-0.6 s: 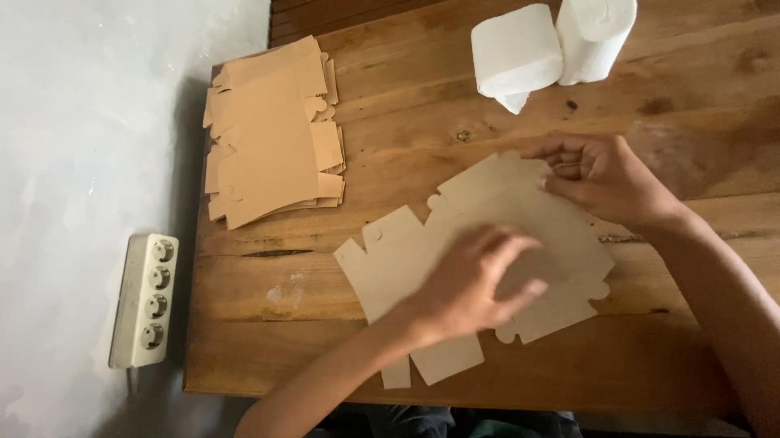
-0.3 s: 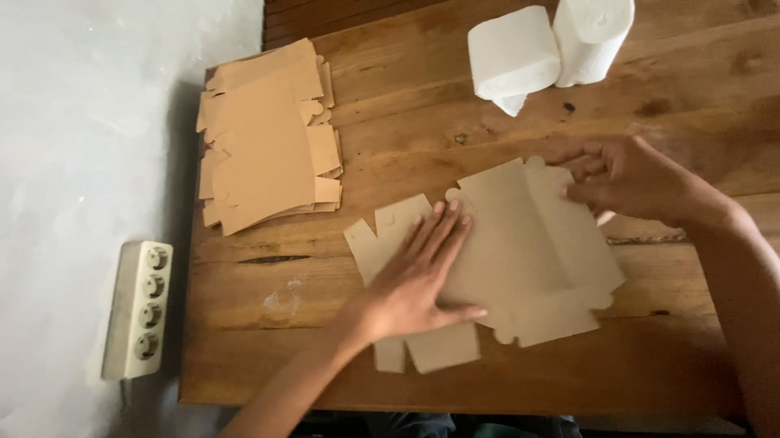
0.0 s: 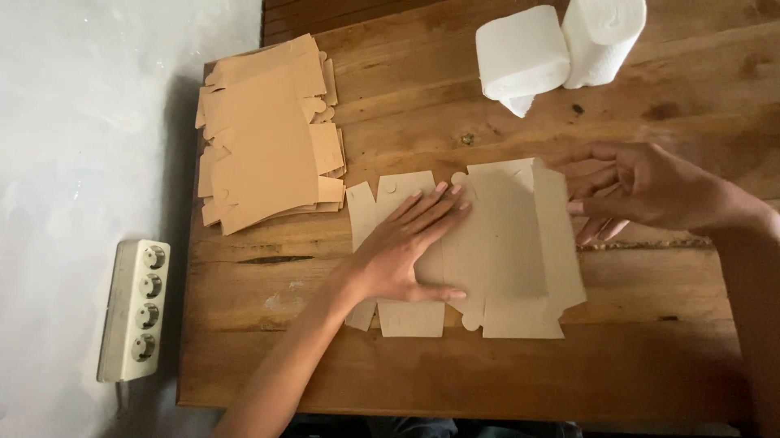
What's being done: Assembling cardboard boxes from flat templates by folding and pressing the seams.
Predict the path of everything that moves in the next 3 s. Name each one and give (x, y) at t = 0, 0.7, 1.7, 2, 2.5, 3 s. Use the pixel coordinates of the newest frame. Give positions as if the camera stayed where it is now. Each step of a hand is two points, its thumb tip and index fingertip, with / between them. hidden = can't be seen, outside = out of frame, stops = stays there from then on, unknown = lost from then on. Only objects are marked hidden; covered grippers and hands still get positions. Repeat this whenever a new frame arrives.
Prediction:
flat brown cardboard box template: (467, 249) (458, 248) (420, 251) stops
left hand: (463, 298)/(470, 205) (460, 298)/(465, 203) (413, 235)/(414, 182) (457, 296)/(448, 204) stops
right hand: (577, 213)/(551, 168) (541, 193)/(559, 225) (479, 244)/(452, 227) (488, 260)/(473, 175) (471, 267)/(478, 165) (471, 212)/(486, 165)

